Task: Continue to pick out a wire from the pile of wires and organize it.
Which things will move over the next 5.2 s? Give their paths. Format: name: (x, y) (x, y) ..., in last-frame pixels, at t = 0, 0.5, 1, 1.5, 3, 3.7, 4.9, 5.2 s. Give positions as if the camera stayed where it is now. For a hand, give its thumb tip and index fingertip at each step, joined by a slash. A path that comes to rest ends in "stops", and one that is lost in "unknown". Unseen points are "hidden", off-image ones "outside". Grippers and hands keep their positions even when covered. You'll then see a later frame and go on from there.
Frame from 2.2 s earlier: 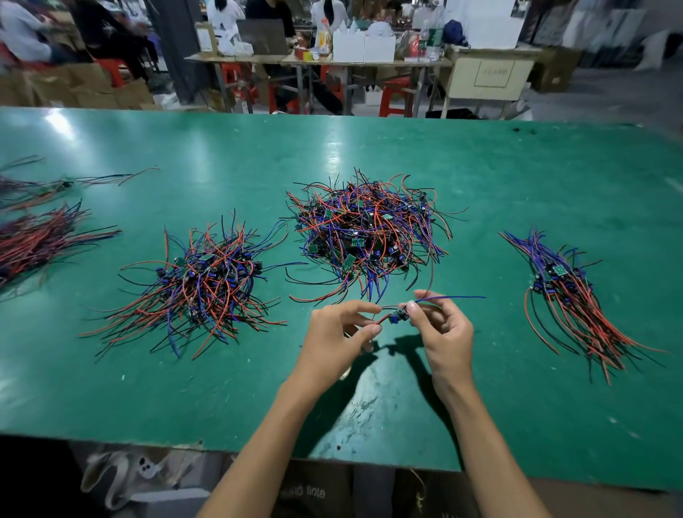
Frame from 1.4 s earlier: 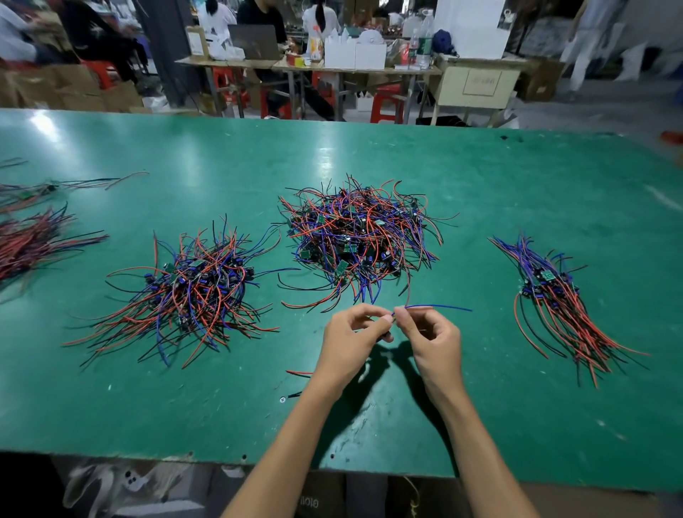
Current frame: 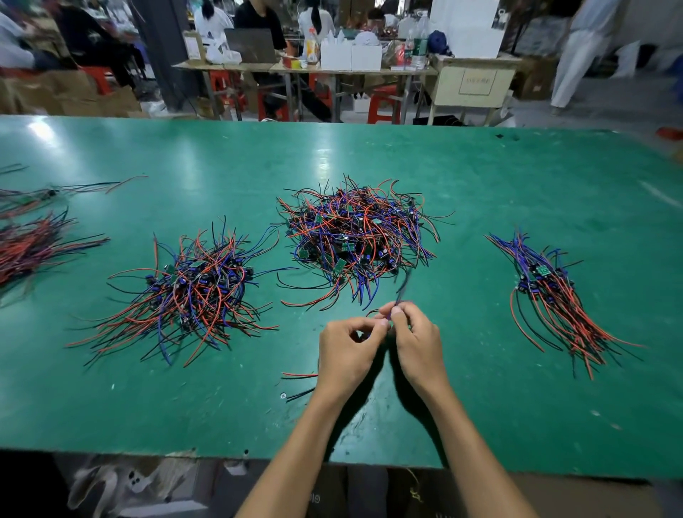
small circuit board with colored wires: (387, 324) (389, 342) (388, 325) (374, 283) (393, 315) (395, 324) (400, 310) (410, 304)
left hand: (385, 320)/(391, 324) (397, 337)/(399, 341) (391, 320)/(398, 327) (366, 268)/(369, 274) (385, 316)/(396, 320) (390, 327)/(395, 335) (370, 321)/(372, 307) (368, 318)/(366, 303)
right hand: (395, 310)/(381, 317) (438, 306)/(431, 307) (443, 301)/(423, 296) (394, 306)/(396, 300) (392, 308)/(391, 315) (408, 311)/(390, 316) (414, 301)/(420, 303) (421, 298)/(421, 294)

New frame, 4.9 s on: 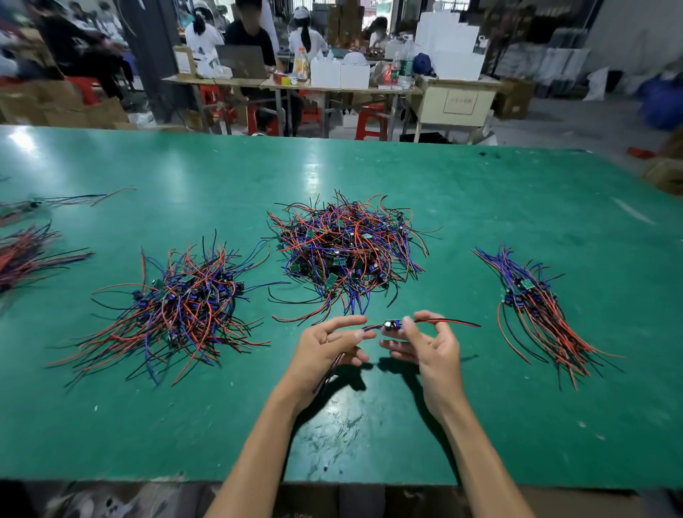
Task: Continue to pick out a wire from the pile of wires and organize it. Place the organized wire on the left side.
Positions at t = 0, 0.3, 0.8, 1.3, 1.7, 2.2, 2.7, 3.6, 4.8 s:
small circuit board with colored wires: (393, 325) (403, 319) (400, 330) (503, 293) (493, 291) stops
small circuit board with colored wires: hidden hidden hidden hidden hidden (384, 289) (379, 311) (370, 326) (382, 332)
left hand: (363, 336)/(365, 322) (361, 333)/(358, 318) (350, 331)/(347, 312) (351, 340)/(349, 335) (328, 342)/(338, 332) (318, 323)/(329, 317) (309, 309)/(311, 300) (376, 331)/(374, 343) (379, 335)/(380, 321)
right hand: (406, 316)/(411, 317) (412, 312)/(412, 308) (415, 318)/(410, 310) (508, 293)/(499, 290) (389, 294)/(404, 291) (395, 323)/(398, 335) (369, 336)/(378, 347) (420, 310)/(417, 314) (387, 319)/(383, 324)

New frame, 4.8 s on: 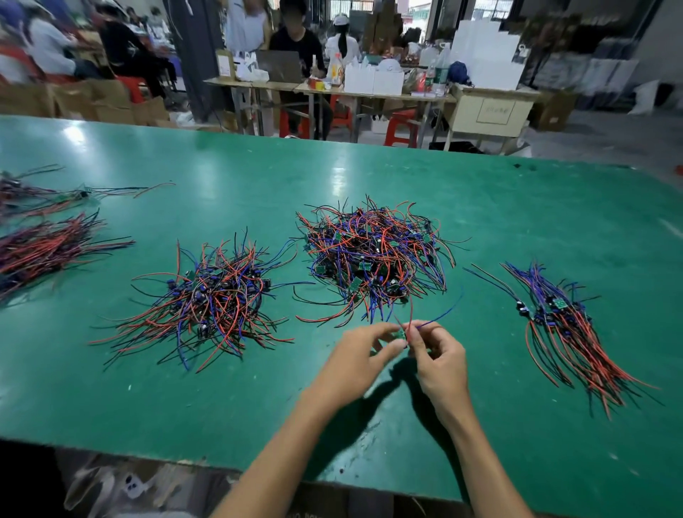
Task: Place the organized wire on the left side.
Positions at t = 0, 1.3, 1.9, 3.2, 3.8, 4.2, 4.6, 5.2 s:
small circuit board with colored wires: (406, 340) (203, 239) hidden hidden hidden hidden hidden hidden
small circuit board with colored wires: hidden hidden (330, 302) (391, 341) (373, 279) (344, 270) (218, 267) hidden
left hand: (402, 342)/(403, 329) (213, 231)/(206, 235) (338, 309)/(327, 302) (397, 311)/(402, 329) (374, 300)/(382, 295) (337, 279)/(334, 267) (255, 273)/(235, 279) (365, 307)/(372, 338)
right hand: (411, 326)/(407, 332) (418, 331)/(410, 327) (412, 337)/(404, 331) (399, 341)/(399, 338) (406, 335)/(404, 332) (399, 338)/(399, 336) (402, 341)/(400, 341) (386, 341)/(389, 344)

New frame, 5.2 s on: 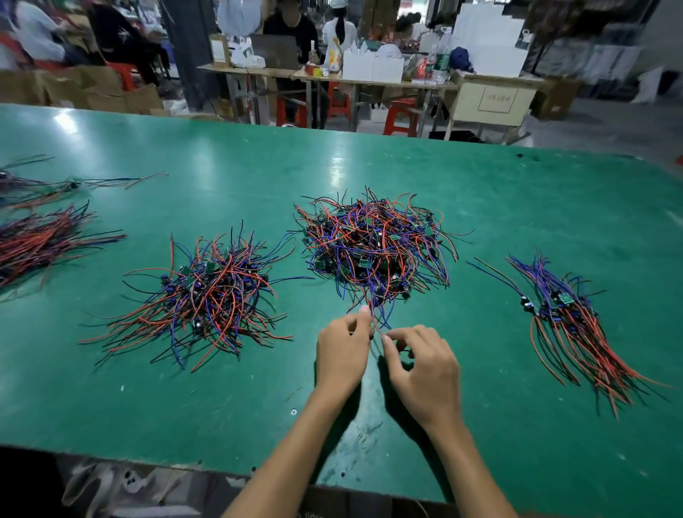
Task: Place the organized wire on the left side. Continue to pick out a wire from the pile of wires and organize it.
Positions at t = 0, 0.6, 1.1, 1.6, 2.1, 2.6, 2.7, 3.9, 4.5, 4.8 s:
small circuit board with colored wires: (369, 312) (366, 315) (385, 326) (227, 278) hidden hidden hidden hidden hidden hidden
small circuit board with colored wires: hidden hidden hidden (383, 315) (375, 313) (377, 333) (379, 336) (242, 265) stops
small circuit board with colored wires: hidden hidden hidden hidden hidden hidden hidden (362, 281) (376, 289) (414, 346)
left hand: (365, 304)/(373, 335) (366, 298)/(365, 308) (393, 304)/(394, 313) (236, 275)/(232, 264) (370, 300)/(384, 309) (385, 329)/(379, 315) (390, 334)/(377, 321) (366, 269)/(358, 280) (378, 279)/(380, 288) (422, 352)/(421, 358)
right hand: (387, 339)/(390, 342) (433, 326)/(432, 331) (400, 332)/(398, 329) (390, 343)/(381, 323) (371, 354)/(362, 331) (395, 341)/(393, 317) (395, 347)/(390, 323) (396, 350)/(386, 340) (403, 339)/(390, 335) (425, 315)/(397, 319)

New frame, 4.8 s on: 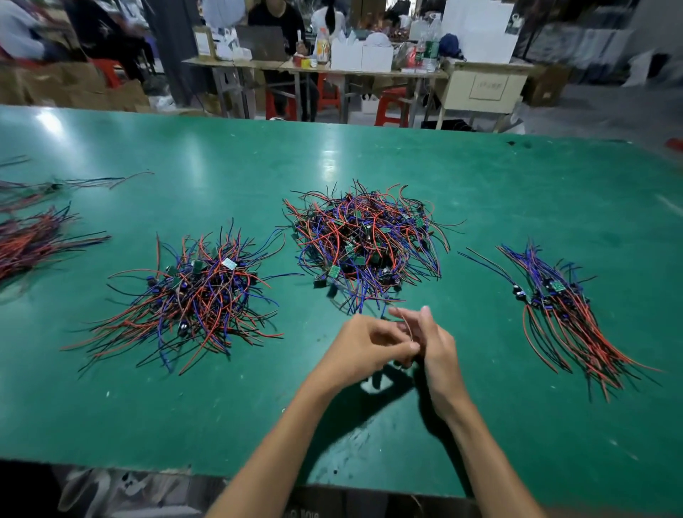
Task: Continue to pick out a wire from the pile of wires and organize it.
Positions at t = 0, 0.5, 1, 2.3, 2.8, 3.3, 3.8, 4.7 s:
small circuit board with colored wires: (407, 340) (393, 330) (392, 343) hidden hidden hidden hidden hidden
small circuit board with colored wires: hidden hidden hidden (346, 293) (356, 313) (348, 300) (231, 264) hidden
small circuit board with colored wires: hidden hidden hidden hidden (385, 308) (411, 317) (405, 307) (386, 299)
left hand: (415, 346)/(414, 351) (384, 304)/(387, 302) (397, 340)/(391, 311) (354, 291)/(347, 286) (375, 321)/(359, 297) (346, 298)/(356, 299) (237, 258)/(227, 253) (375, 300)/(377, 302)
right hand: (416, 308)/(388, 313) (397, 329)/(392, 335) (409, 350)/(405, 352) (406, 341)/(399, 340) (397, 324)/(395, 328) (415, 334)/(439, 309) (419, 322)/(414, 320) (403, 323)/(400, 335)

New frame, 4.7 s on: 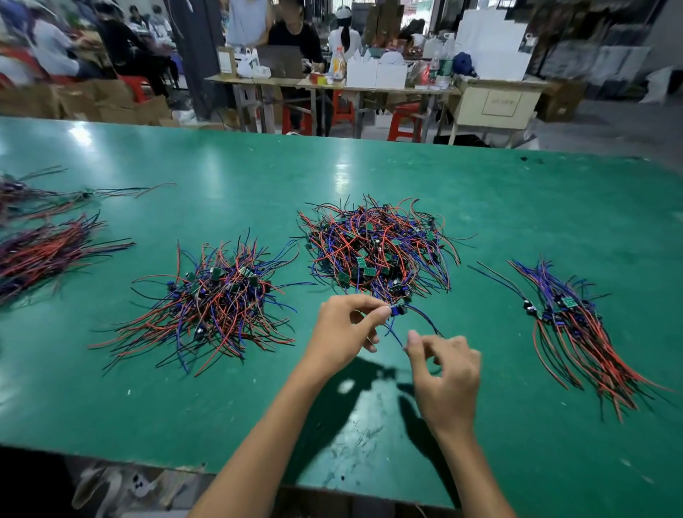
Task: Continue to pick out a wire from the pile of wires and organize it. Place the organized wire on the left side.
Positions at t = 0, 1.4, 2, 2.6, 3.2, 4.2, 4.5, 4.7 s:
small circuit board with colored wires: (396, 310) (417, 357) (410, 357) (373, 302) (412, 327) (403, 352) stops
left hand: (385, 310)/(387, 312) (417, 346)/(426, 362) (411, 340)/(426, 348) (369, 296)/(370, 298) (377, 325)/(378, 306) (401, 339)/(411, 345) (402, 343)/(415, 356) (413, 353)/(418, 349)
right hand: (411, 334)/(409, 345) (424, 333)/(411, 333) (457, 302)/(441, 300) (394, 324)/(395, 316) (429, 317)/(415, 324) (404, 328)/(389, 333) (402, 329)/(391, 336) (406, 325)/(394, 329)

